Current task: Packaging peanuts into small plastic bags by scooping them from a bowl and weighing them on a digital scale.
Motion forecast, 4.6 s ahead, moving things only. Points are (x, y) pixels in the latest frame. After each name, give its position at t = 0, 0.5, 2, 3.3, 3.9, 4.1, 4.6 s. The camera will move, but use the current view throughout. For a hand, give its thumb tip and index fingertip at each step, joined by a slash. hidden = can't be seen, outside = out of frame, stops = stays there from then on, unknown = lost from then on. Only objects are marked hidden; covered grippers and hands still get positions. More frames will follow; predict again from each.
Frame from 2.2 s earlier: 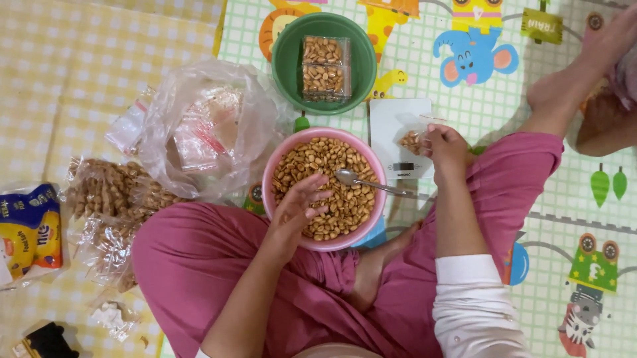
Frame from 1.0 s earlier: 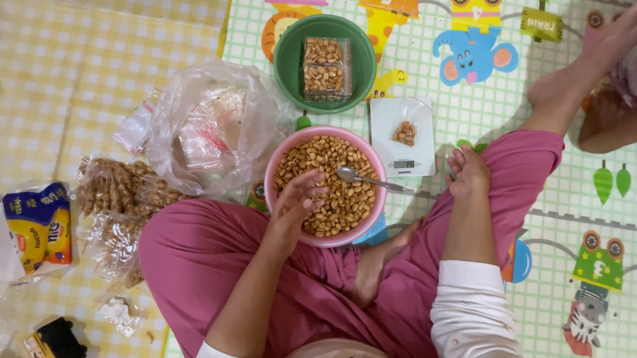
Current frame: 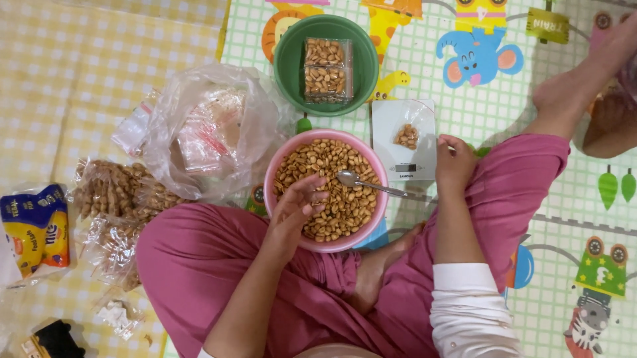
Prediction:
small clear zip bag of peanuts: (408, 133) (412, 131) (303, 242) (291, 220) stops
pink bowl of peanuts: (325, 190) (325, 190) (336, 188) (338, 176) stops
white digital scale: (404, 140) (404, 140) (404, 140) (405, 140) (406, 140) (406, 140) (436, 142)
left hand: (310, 203)/(317, 176) (309, 201)/(316, 175) (314, 246)/(315, 235) (295, 219)/(301, 215) (299, 224)/(306, 214) (297, 222)/(304, 213) (299, 224)/(313, 219)
right hand: (439, 143)/(441, 138) (423, 134)/(421, 133) (377, 208)/(377, 207) (441, 171)/(438, 171) (443, 175)/(432, 171) (442, 171)/(430, 169) (468, 183)/(462, 177)

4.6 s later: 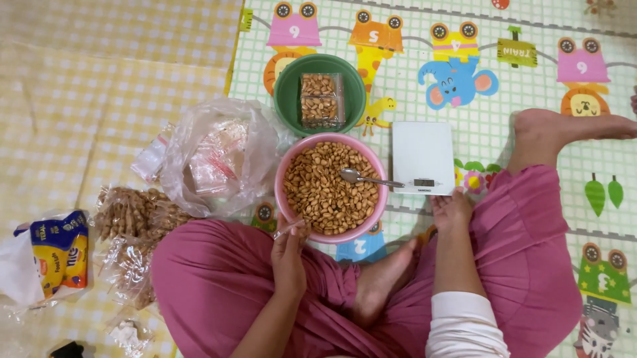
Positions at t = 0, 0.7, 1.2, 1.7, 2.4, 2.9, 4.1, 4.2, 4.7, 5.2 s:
small clear zip bag of peanuts: (291, 231) (299, 232) (303, 229) (303, 230) (304, 228) (346, 263) (388, 241) (387, 242) (437, 240) (560, 273)
pink bowl of peanuts: (331, 187) (343, 182) (352, 180) (352, 179) (358, 178) stops
white digital scale: (423, 157) (438, 154) stops
large translucent plastic bag of packets: (221, 157) (221, 157) (221, 157) (221, 157) (221, 157) (221, 157) (269, 155) (271, 162) (264, 149) (264, 149)
left hand: (296, 231)/(309, 227) (308, 235)/(314, 229) (306, 223)/(312, 228) (306, 225)/(312, 227) (305, 226)/(312, 218) (357, 273)/(353, 261) (262, 134)/(278, 141) (285, 150)/(289, 166) (173, 276)/(161, 252) outside/(118, 318)
right hand: (458, 192)/(451, 188) (464, 194)/(455, 194) (439, 186)/(442, 176) (399, 188)/(401, 190) (421, 177)/(416, 185) (357, 268)/(360, 263) (402, 240)/(403, 236) (403, 241)/(404, 238) (471, 239)/(474, 237) (622, 276)/(624, 288)

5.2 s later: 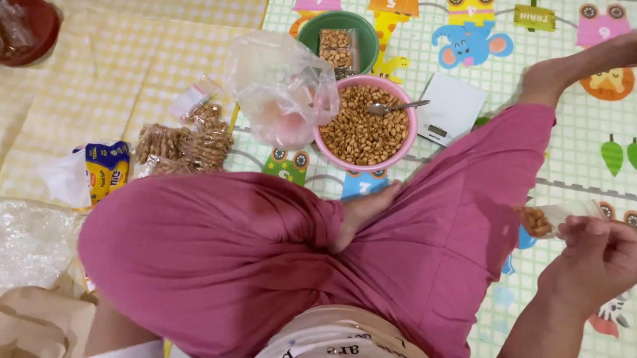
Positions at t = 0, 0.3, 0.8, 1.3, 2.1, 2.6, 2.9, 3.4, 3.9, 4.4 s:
small clear zip bag of peanuts: (545, 221) (545, 213) (530, 221) (390, 224) (309, 223) (291, 227) (282, 210) (358, 196) (366, 181) (364, 182)
pile of filled peanut packets: (181, 151) (181, 151) (181, 151) (181, 151) (181, 151) (181, 151) (181, 151) (181, 151) (174, 184) (156, 199)
left hand: (140, 254)/(145, 229) (76, 311)/(89, 269) (117, 236)/(107, 202) (322, 242)/(302, 191) (331, 235)/(332, 227) (310, 235)/(313, 226) (309, 215)/(307, 196) (205, 159)/(195, 135) (242, 187)/(236, 152) (239, 233)/(235, 199)
right hand: (601, 221)/(603, 230) (602, 215)/(599, 222) (582, 220)/(591, 231) (425, 229)/(430, 224) (425, 189)/(424, 212) (337, 235)/(344, 239) (336, 225)/(335, 217) (365, 192)/(364, 192) (383, 177)/(378, 177) (380, 178)/(375, 170)

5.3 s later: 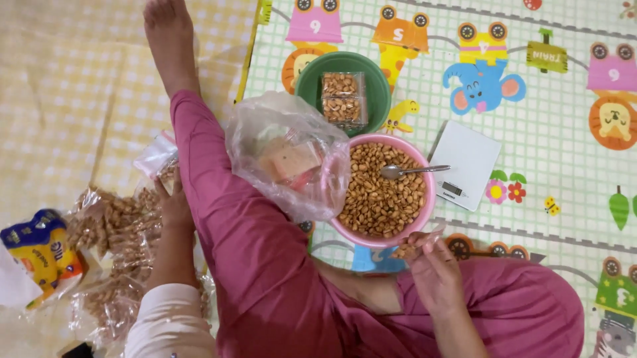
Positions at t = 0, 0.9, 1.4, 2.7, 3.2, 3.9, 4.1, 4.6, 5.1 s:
small clear zip bag of peanuts: (410, 249) (363, 259) (410, 228) (352, 246) (354, 248) (364, 255) (365, 235) (370, 241) (363, 248)
pink bowl of peanuts: (379, 190) (379, 190) (379, 190) (374, 208) (375, 200) stops
large translucent plastic bag of packets: (288, 155) (294, 159) (284, 178) stops
green bowl with peanut packets: (342, 95) (342, 95) (342, 95) (342, 95) (355, 111) (369, 107) stops
pile of filled peanut packets: (121, 254) (137, 259) stops
pack of empty zip bags: (156, 156) (135, 169) stops
left hand: (204, 205)/(199, 173) (310, 221)/(310, 194) (341, 268)/(348, 250) (361, 259)/(352, 265) (360, 262)/(363, 242) (373, 270)/(372, 250) (359, 251)/(353, 233) (368, 251)/(363, 235) (359, 248)/(362, 246)
right hand: (428, 246)/(420, 242) (364, 272)/(368, 275) (412, 236)/(407, 237) (382, 149)/(384, 140) (394, 136)/(397, 136) (377, 243)/(373, 224) (394, 237)/(392, 231) (373, 254)/(371, 250) (365, 260)/(367, 258)

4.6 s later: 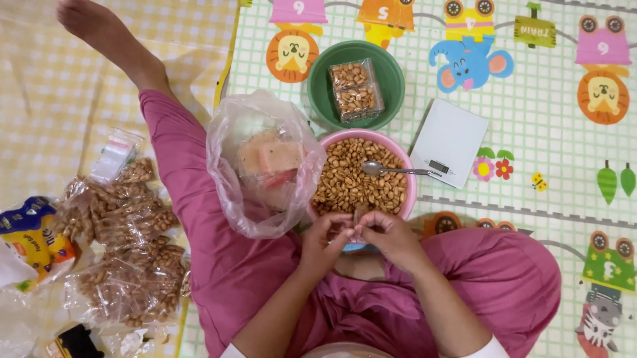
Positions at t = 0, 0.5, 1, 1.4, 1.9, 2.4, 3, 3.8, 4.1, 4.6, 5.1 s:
small clear zip bag of peanuts: (356, 221) (350, 228) (347, 222) (352, 231) (331, 219) (321, 212) (321, 210) (335, 212) (331, 214) stops
metal spoon: (395, 170) (395, 170) (395, 170) (395, 170) (395, 170) (394, 167) (402, 172) (396, 192) (389, 192) stops
left hand: (354, 231)/(349, 215) (346, 227)/(349, 226) (365, 236)/(342, 203) (363, 240)/(358, 211) (346, 230)/(341, 205) (324, 217)/(319, 190) (329, 223)/(319, 195) (345, 230)/(332, 193) (335, 224)/(326, 193) (294, 218)/(323, 187) (312, 216)/(331, 191)
right hand: (360, 233)/(358, 229) (352, 239)/(354, 237) (359, 229)/(362, 228) (362, 233)/(362, 225) (393, 208)/(395, 218) (411, 174)/(420, 168) (441, 168)/(431, 162) (417, 178)/(410, 187) (410, 180)/(402, 185) (409, 178)/(412, 178) (464, 132)/(487, 136)

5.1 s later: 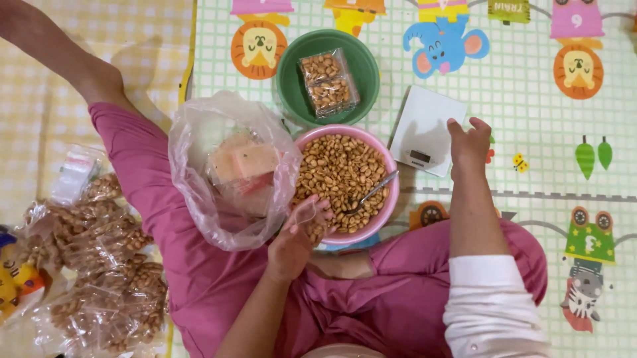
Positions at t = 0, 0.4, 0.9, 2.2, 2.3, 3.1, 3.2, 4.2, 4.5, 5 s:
small clear zip bag of peanuts: (314, 223) (313, 222) (310, 220) (330, 224) (338, 226) (418, 161) (441, 146) (440, 121) (420, 126) (425, 125)
white digital scale: (429, 131) (421, 127) (417, 128) stops
left hand: (295, 226)/(314, 195) (298, 227)/(317, 200) (295, 226)/(314, 198) (336, 245)/(332, 204) (347, 250)/(338, 206) (345, 239)/(322, 204) (342, 239)/(324, 205) (339, 234)/(325, 203) (339, 231)/(329, 204) (336, 226)/(323, 199)
right hand: (448, 121)/(471, 123) (397, 120)/(452, 99) (391, 121)/(450, 98) (393, 173)/(388, 151) (371, 218)/(364, 208) (439, 155)/(436, 148) (455, 140)/(454, 135) (460, 116)/(451, 123) (449, 115)/(443, 118) (490, 107)/(484, 105)

